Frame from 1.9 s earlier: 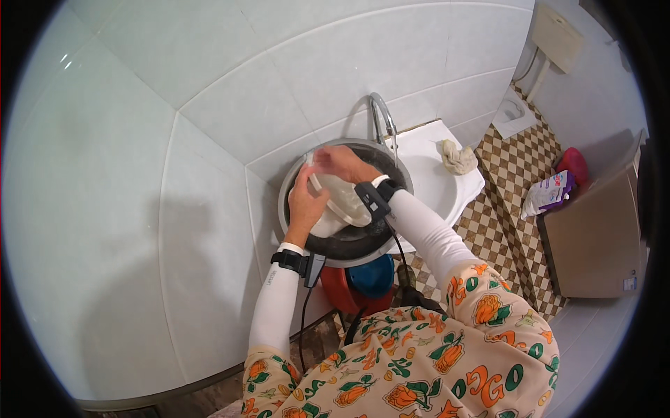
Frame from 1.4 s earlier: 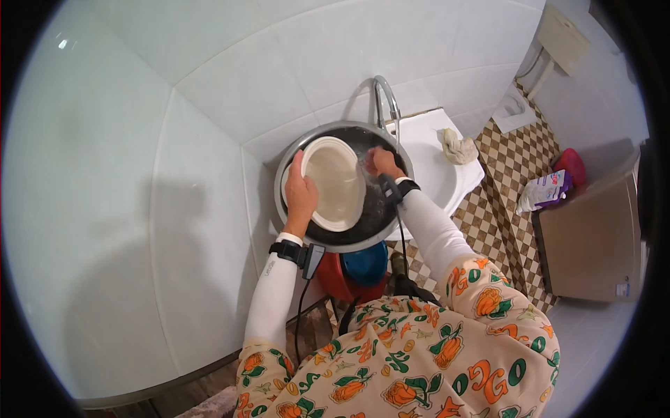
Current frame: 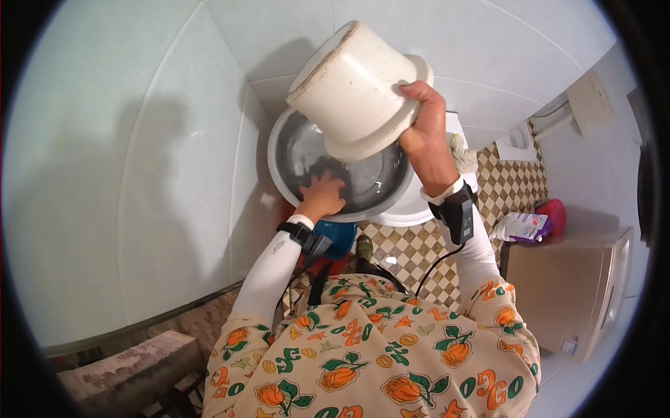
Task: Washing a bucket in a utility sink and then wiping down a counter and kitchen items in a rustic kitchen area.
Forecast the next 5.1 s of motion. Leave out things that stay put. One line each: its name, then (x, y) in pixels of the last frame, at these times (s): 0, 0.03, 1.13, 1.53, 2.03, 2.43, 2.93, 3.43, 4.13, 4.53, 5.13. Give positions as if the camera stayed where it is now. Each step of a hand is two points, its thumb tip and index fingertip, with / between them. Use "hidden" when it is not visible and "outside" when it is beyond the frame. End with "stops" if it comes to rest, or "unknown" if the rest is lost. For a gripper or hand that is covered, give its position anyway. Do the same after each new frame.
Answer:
white ceramic pot: (358, 92) (360, 89) (290, 188) (309, 251) (316, 326) (326, 350) (322, 374) (318, 374) (319, 379) (310, 387) (312, 410)
yellowish white dishcloth: (464, 157) (464, 157) (464, 157) (464, 157) (464, 157) (464, 157) (464, 157) (464, 157) (455, 166) (442, 208) hidden
left hand: (341, 199)/(340, 187) (341, 199)/(338, 185) (302, 232)/(302, 239) (283, 296)/(286, 307) (306, 358)/(305, 362) (321, 383)/(321, 387) (320, 404)/(319, 410) (318, 407)/(316, 411) (319, 409)/(317, 414) (313, 413)/outside outside
right hand: (399, 88)/(382, 77) (407, 86)/(390, 74) (328, 130)/(301, 135) (445, 113)/(431, 116) (384, 111)/(375, 115) (376, 103)/(369, 114) (379, 101)/(374, 110) (383, 104)/(379, 112) (456, 161)/(449, 158) (424, 158)/(419, 165) (405, 185)/(405, 186)

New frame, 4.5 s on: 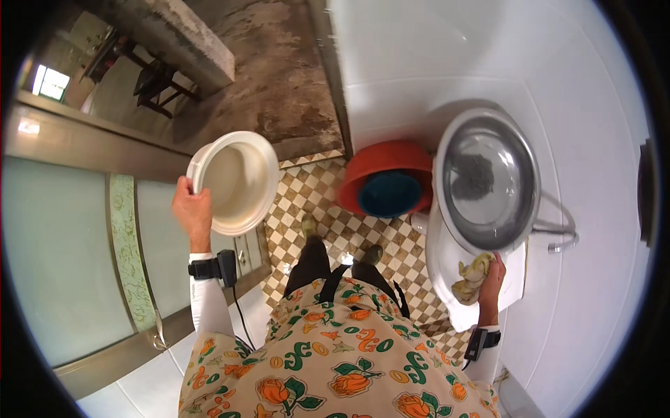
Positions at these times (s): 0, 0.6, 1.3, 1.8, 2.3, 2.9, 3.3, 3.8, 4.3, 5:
white ceramic pot: (234, 182) (213, 180) (171, 70) outside hidden outside outside (60, 37) (42, 82) (31, 110)
yellowish white dishcloth: (472, 279) hidden hidden outside outside outside outside (69, 25) (45, 60) (34, 86)
left hand: (201, 189)/(194, 190) (198, 182)/(188, 176) (155, 74)/(149, 68) outside unknown
right hand: (494, 261)/(486, 257) (459, 252)/(456, 252) (402, 156)/(402, 156) outside unknown

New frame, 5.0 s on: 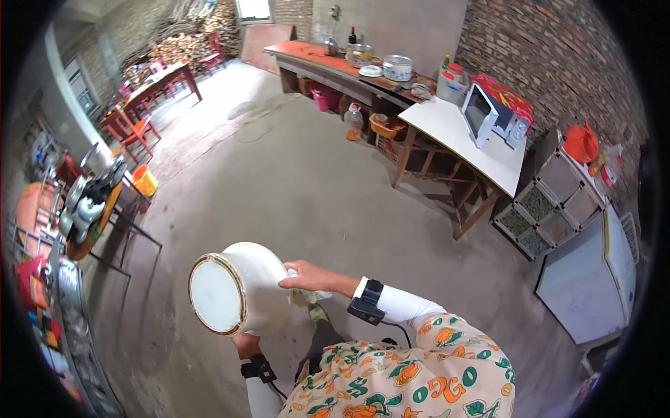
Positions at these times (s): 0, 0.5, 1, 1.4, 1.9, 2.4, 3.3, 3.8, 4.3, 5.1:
white ceramic pot: (239, 289) (303, 199) (346, 143) (355, 120) (385, 110) (392, 105) (394, 103) (396, 111) (395, 113) (395, 82)
yellowish white dishcloth: (310, 297) (346, 212) (378, 154) (383, 125) (394, 112) (403, 107) (399, 105) (400, 113) (413, 96) (401, 64)
left hand: (247, 319)/(241, 307) (275, 204)/(284, 200) (320, 124)/(330, 127) (336, 102)/(345, 106) (362, 93)/(370, 97) (375, 87)/(378, 92) (382, 82)/(386, 88) (380, 94)/(380, 96) (379, 95)/(379, 94) (397, 69)/(398, 68)
right hand: (282, 283)/(280, 277) (332, 193)/(333, 195) (371, 141)/(370, 145) (378, 115)/(377, 119) (395, 104)/(396, 108) (403, 101)/(402, 105) (400, 99)/(404, 107) (402, 106)/(407, 114) (420, 96)/(422, 98) (403, 69)/(408, 69)

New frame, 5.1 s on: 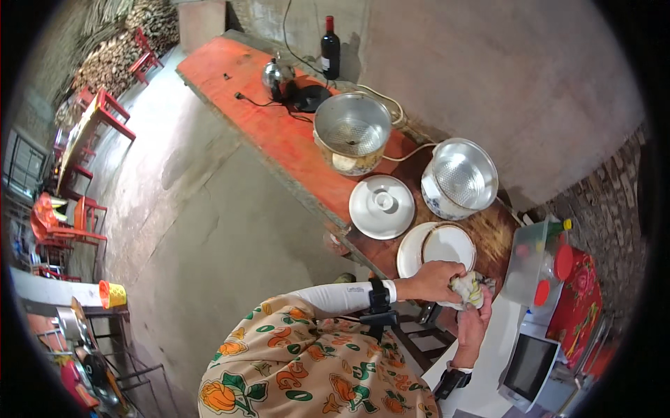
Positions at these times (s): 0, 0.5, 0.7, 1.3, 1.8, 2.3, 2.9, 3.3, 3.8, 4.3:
yellowish white dishcloth: (470, 289) (391, 225) (388, 234) (407, 293) (449, 321) (433, 345) (402, 381) (427, 374) (417, 368) (417, 368)
left hand: (455, 297)/(457, 279) (389, 220)/(390, 216) (387, 226)/(394, 220) (424, 299)/(424, 287) (458, 318)/(460, 310) (464, 339)/(470, 335) (426, 362)/(428, 362) (448, 349)/(453, 351) (464, 309)/(487, 285) (472, 315)/(482, 305)
right hand: (467, 305)/(480, 284) (451, 283)/(453, 280) (415, 278)/(426, 251) (425, 297)/(436, 279) (470, 340)/(477, 337) (440, 369)/(446, 364) (411, 402)/(413, 403) (447, 386)/(451, 385) (486, 375)/(490, 371) (458, 380)/(460, 375)

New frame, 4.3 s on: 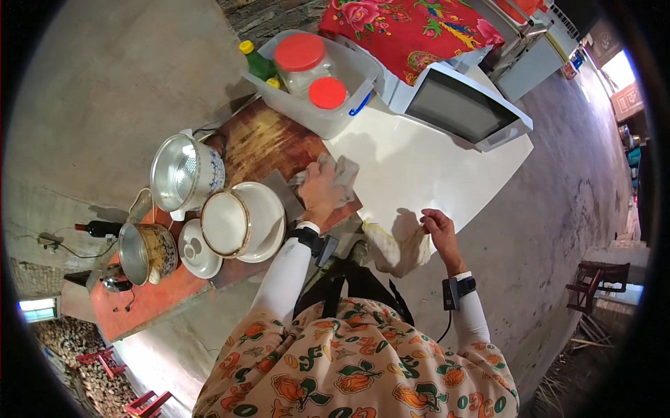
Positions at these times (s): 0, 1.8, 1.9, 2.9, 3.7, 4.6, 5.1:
grey rag: (332, 178) (255, 115) (258, 111) (239, 136) (353, 196) (281, 257) (231, 274)
cleaver with black handle: (285, 194) (300, 206) (302, 203) (286, 216) (289, 201) (285, 217) (285, 217)
left hand: (340, 188)/(330, 174) (312, 252)/(315, 252) (314, 250)/(318, 250) (307, 257)/(310, 257) (334, 228)/(339, 230) (271, 272)/(281, 266) (240, 290)/(237, 288)
right hand: (427, 218)/(423, 214) (264, 121)/(261, 109) (269, 118)/(266, 106) (258, 147)/(248, 137) (374, 214)/(364, 200) (295, 263)/(286, 255) (250, 286)/(241, 283)

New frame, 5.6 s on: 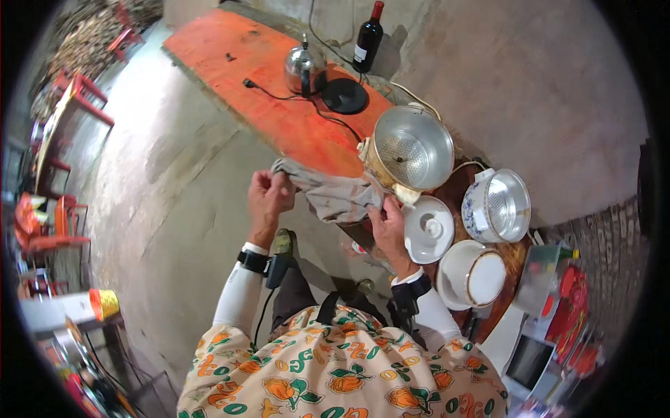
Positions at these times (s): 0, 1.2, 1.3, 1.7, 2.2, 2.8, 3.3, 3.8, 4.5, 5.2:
grey rag: (331, 192) (332, 167) (342, 180) (391, 153) (387, 180) (417, 170) (377, 152) (372, 154) (314, 156) (376, 201)
stained yellow electric cooker: (409, 152) (428, 136) (441, 135) (530, 173) (550, 234) (519, 294) (490, 218) (456, 177) (414, 152) (427, 138)
left hand: (284, 176)/(279, 178) (348, 192)/(344, 164) (354, 205)/(351, 178) (407, 169)/(407, 144) (379, 201)/(386, 192) (403, 182)/(416, 172) (377, 155)/(379, 130) (352, 168)/(360, 152) (294, 179)/(308, 162) (368, 234)/(381, 218)
right hand: (368, 210)/(374, 200) (445, 173)/(429, 169) (457, 177)/(443, 172) (510, 246)/(505, 233) (512, 301)/(511, 292) (469, 346)/(470, 338) (459, 267)/(461, 261) (445, 201)/(435, 194) (413, 167)/(412, 168) (417, 237)/(434, 227)

